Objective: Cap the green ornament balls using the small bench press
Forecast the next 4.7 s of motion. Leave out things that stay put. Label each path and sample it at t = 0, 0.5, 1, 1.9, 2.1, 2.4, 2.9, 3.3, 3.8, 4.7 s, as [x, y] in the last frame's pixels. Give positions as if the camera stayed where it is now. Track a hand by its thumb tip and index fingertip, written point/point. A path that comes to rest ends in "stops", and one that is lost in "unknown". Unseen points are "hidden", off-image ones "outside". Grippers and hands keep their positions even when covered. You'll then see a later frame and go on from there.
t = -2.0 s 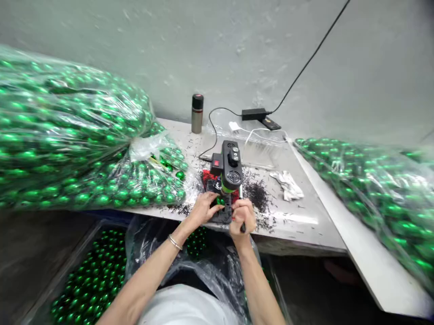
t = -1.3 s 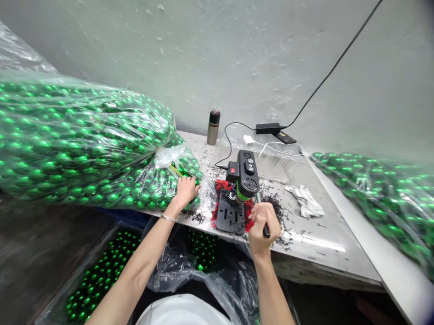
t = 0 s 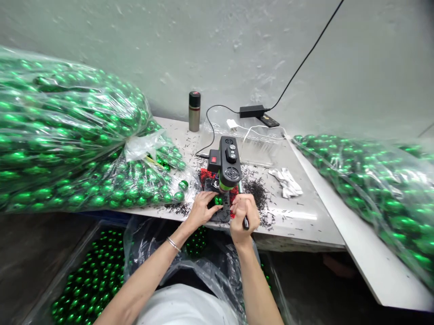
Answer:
press lever with black grip: [245, 221] [238, 222] [252, 216] [247, 220] [246, 221] [253, 214] [250, 218] [239, 224] [233, 222] [248, 218]
green ornament ball: [183, 185] [183, 185] [183, 185] [189, 178] [200, 189] [212, 195] [217, 200] [218, 199] [218, 198] hidden
left hand: [221, 205]/[219, 195] [221, 204]/[220, 195] [220, 204]/[219, 195] [195, 183]/[193, 175] [202, 189]/[202, 184] [215, 198]/[213, 191] [219, 204]/[218, 195] [219, 204]/[219, 195] [219, 204]/[219, 194] [182, 168]/[184, 165]
right hand: [241, 202]/[233, 212] [238, 211]/[229, 216] [245, 199]/[237, 212] [243, 202]/[234, 215] [244, 201]/[235, 214] [249, 192]/[239, 208] [247, 197]/[236, 209] [238, 210]/[230, 217] [233, 212]/[227, 217] [245, 197]/[235, 209]

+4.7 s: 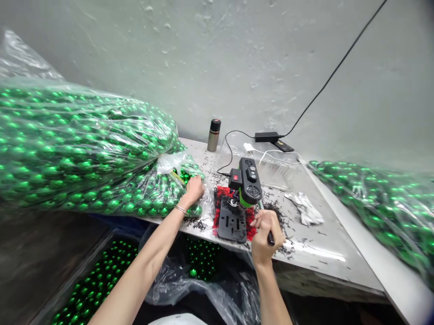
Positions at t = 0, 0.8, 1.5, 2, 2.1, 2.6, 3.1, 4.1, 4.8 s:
press lever with black grip: [270, 237] [268, 237] [267, 239] [259, 243] [258, 243] [275, 234] [268, 239] [267, 240] [280, 226]
green ornament ball: hidden [216, 203] [234, 218] [235, 217] [235, 218] [225, 225] hidden hidden hidden
green ornament ball: [199, 210] [199, 210] [199, 210] [199, 210] [199, 210] [199, 210] [198, 209] [224, 214] [228, 209]
left hand: [201, 184]/[202, 181] [216, 201]/[217, 201] [237, 222]/[236, 212] [237, 221]/[236, 213] [237, 222]/[236, 213] [229, 233]/[230, 217] [199, 202]/[201, 202] [224, 212]/[222, 208] [231, 212]/[228, 205]
right hand: [266, 215]/[256, 227] [264, 218]/[254, 226] [263, 220]/[253, 225] [257, 230]/[249, 235] [258, 230]/[249, 235] [266, 216]/[258, 227] [266, 219]/[254, 229] [261, 222]/[253, 232] [270, 205]/[266, 221]

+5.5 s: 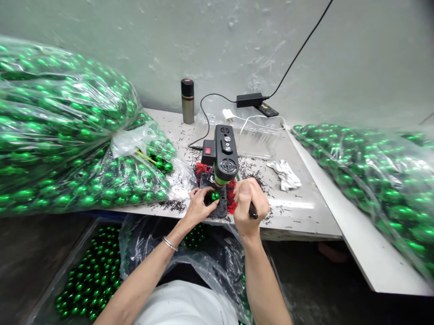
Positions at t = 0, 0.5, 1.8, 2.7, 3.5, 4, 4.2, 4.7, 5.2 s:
press lever with black grip: [252, 209] [251, 211] [230, 219] [244, 216] stops
green ornament ball: hidden hidden hidden hidden [182, 169] [202, 189] [195, 190] [192, 193] [198, 193]
left hand: [216, 201]/[215, 191] [216, 200]/[215, 191] [217, 199]/[216, 190] [169, 168]/[176, 169] [186, 168]/[187, 167] [206, 189]/[205, 183] [201, 194]/[199, 183] [188, 191]/[191, 189] [197, 189]/[198, 184]
right hand: [243, 186]/[238, 205] [243, 188]/[237, 205] [229, 210]/[224, 214] [240, 195]/[230, 207] stops

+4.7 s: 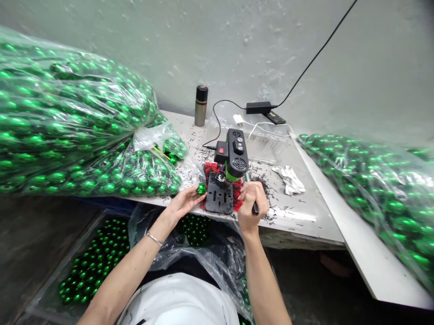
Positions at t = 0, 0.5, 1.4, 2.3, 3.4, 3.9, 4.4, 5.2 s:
press lever with black grip: [255, 207] [254, 207] [253, 209] [237, 213] [251, 210] [250, 210] [257, 205] [258, 205]
green ornament ball: [201, 189] [207, 189] [221, 192] [222, 193] hidden hidden hidden hidden
green ornament ball: hidden hidden hidden hidden hidden [206, 181] [207, 185] [219, 190]
left hand: [198, 187]/[201, 184] [207, 186]/[207, 181] [225, 197]/[224, 189] [225, 198]/[224, 189] [192, 159]/[189, 155] [206, 180]/[208, 176] [208, 184]/[209, 178] [221, 195]/[221, 186]
right hand: [251, 188]/[242, 201] [250, 188]/[241, 200] [250, 191]/[240, 200] [236, 204]/[230, 209] [246, 193]/[238, 201] [246, 193]/[238, 202] [251, 186]/[244, 200] [251, 186]/[244, 200]

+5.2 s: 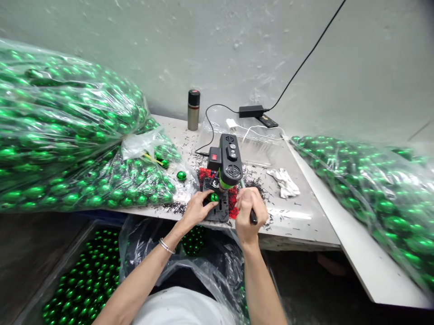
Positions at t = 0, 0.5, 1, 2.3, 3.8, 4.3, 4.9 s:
press lever with black grip: [253, 216] [248, 221] [238, 224] [246, 221] [239, 224] [249, 222] [249, 220]
green ornament ball: [182, 176] [182, 176] [182, 176] [191, 182] [217, 199] [217, 199] hidden
left hand: [216, 202]/[215, 193] [221, 204]/[220, 195] [221, 204]/[220, 195] [192, 179]/[193, 181] [221, 203]/[219, 195] [219, 203]/[219, 194] [177, 177]/[179, 177]
right hand: [246, 195]/[238, 210] [243, 203]/[234, 212] [237, 213]/[229, 217] [241, 204]/[232, 213] [238, 211]/[230, 216] [245, 202]/[237, 213] [245, 199]/[235, 210]

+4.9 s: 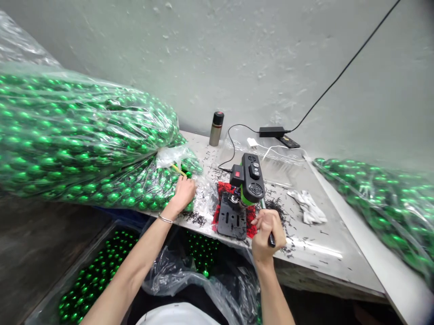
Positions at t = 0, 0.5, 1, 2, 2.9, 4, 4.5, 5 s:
press lever with black grip: [271, 238] [270, 240] [273, 237] [262, 242] [280, 230] [271, 236] [279, 231] [280, 231]
green ornament ball: hidden [207, 185] [229, 210] [235, 215] [233, 214] hidden hidden hidden
green ornament ball: hidden hidden hidden hidden hidden [219, 201] [231, 209] [233, 212]
left hand: [197, 187]/[199, 188] [211, 190]/[212, 184] [233, 215]/[231, 206] [237, 219]/[235, 209] [235, 221]/[233, 210] [219, 198]/[220, 197] [234, 214]/[232, 203] [234, 218]/[234, 208]
right hand: [267, 216]/[257, 227] [267, 218]/[256, 229] [269, 216]/[258, 228] [259, 226]/[250, 233] [271, 210]/[262, 223] [268, 216]/[257, 228] [272, 208]/[263, 221] [274, 208]/[264, 222]

